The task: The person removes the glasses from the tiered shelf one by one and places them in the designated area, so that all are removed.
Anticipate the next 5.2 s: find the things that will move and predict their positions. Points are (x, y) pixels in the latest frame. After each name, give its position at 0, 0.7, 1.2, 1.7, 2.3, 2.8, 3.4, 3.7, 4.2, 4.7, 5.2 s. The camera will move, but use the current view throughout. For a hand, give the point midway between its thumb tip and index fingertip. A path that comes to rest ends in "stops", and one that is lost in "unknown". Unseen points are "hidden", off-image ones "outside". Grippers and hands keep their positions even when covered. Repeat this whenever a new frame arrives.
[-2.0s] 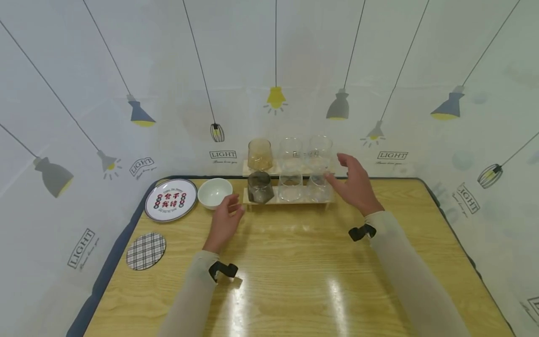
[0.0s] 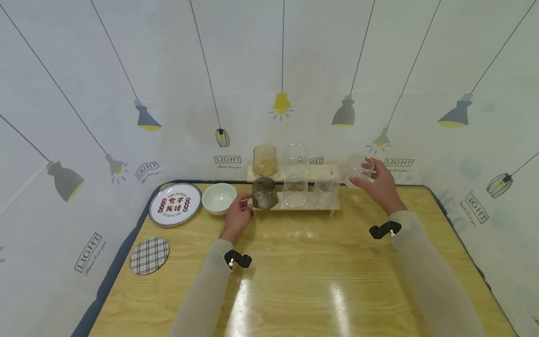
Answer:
clear glass: (358, 172) (366, 188) (361, 196) stops
clear glass: (296, 158) (296, 158) (296, 158) (296, 158) (296, 158) (296, 158) (296, 157) (295, 157) (302, 151) (331, 153) (368, 167)
right hand: (355, 166) (362, 181) (358, 191) (356, 194) (355, 175) (322, 160) (294, 156) (292, 156) (298, 149) (327, 149) (364, 162)

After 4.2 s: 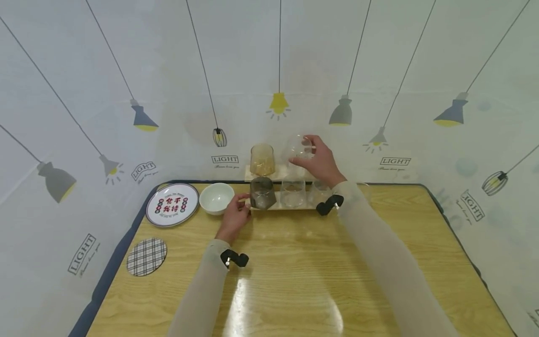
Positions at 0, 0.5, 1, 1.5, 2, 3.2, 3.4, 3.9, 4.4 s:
clear glass: (300, 151) (328, 152) (365, 166) (395, 181) (395, 199) (390, 202) stops
right hand: (296, 149) (325, 148) (361, 161) (391, 173) (390, 193) (392, 189) (392, 181) (362, 164) (314, 154)

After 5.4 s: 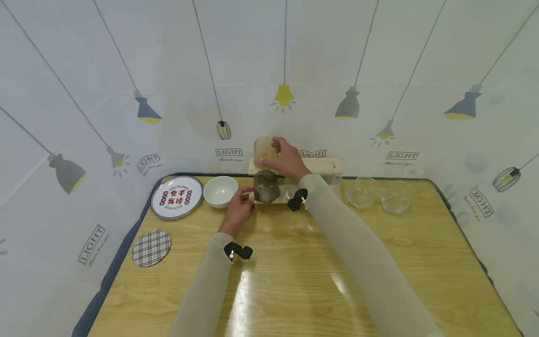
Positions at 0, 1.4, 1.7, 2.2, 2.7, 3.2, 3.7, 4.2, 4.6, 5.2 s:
amber glass: (266, 153) (339, 156) (361, 165) (401, 175) (432, 180) (434, 198) stops
right hand: (267, 151) (338, 153) (360, 161) (400, 170) (428, 174) (432, 190) (430, 194) (433, 191) (438, 183) (404, 171)

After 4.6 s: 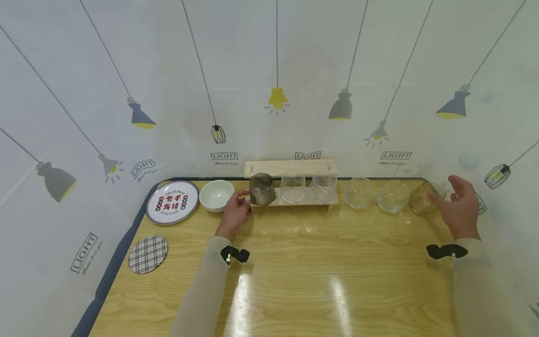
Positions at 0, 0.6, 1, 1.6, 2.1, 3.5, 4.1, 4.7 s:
clear glass: (323, 185) (323, 185) (323, 185) (324, 185) (324, 186) (367, 220) stops
right hand: (432, 181) (398, 170) (361, 169) (325, 181) (321, 182) (365, 213) (367, 215) (370, 208)

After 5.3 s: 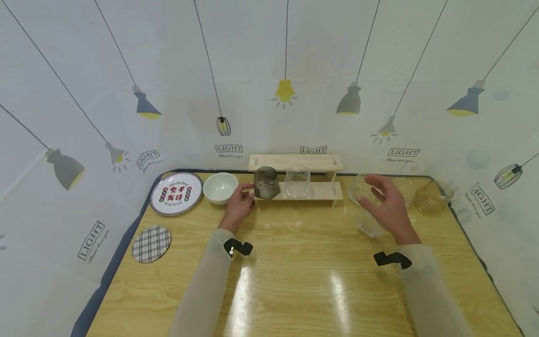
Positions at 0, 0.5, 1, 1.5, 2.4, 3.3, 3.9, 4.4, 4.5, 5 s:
clear glass: (297, 182) (297, 182) (297, 182) (297, 182) (329, 191) (410, 203) (416, 216) (413, 222) stops
right hand: (358, 185) (326, 179) (302, 181) (297, 181) (328, 191) (404, 198) (409, 213) (409, 217) (409, 217) (414, 211)

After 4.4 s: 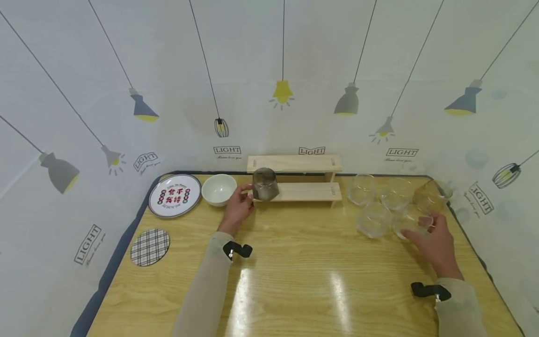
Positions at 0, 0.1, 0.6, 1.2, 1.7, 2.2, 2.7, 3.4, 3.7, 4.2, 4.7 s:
smoky gray glass: (265, 183) (265, 183) (265, 183) (265, 183) (265, 183) (265, 183) (265, 183) (265, 183) (270, 187) (293, 195) (338, 203)
right hand: (408, 217) (408, 217) (413, 211) (395, 199) (350, 195) (309, 186) (282, 178) (266, 181) (269, 184) (291, 192) (336, 198)

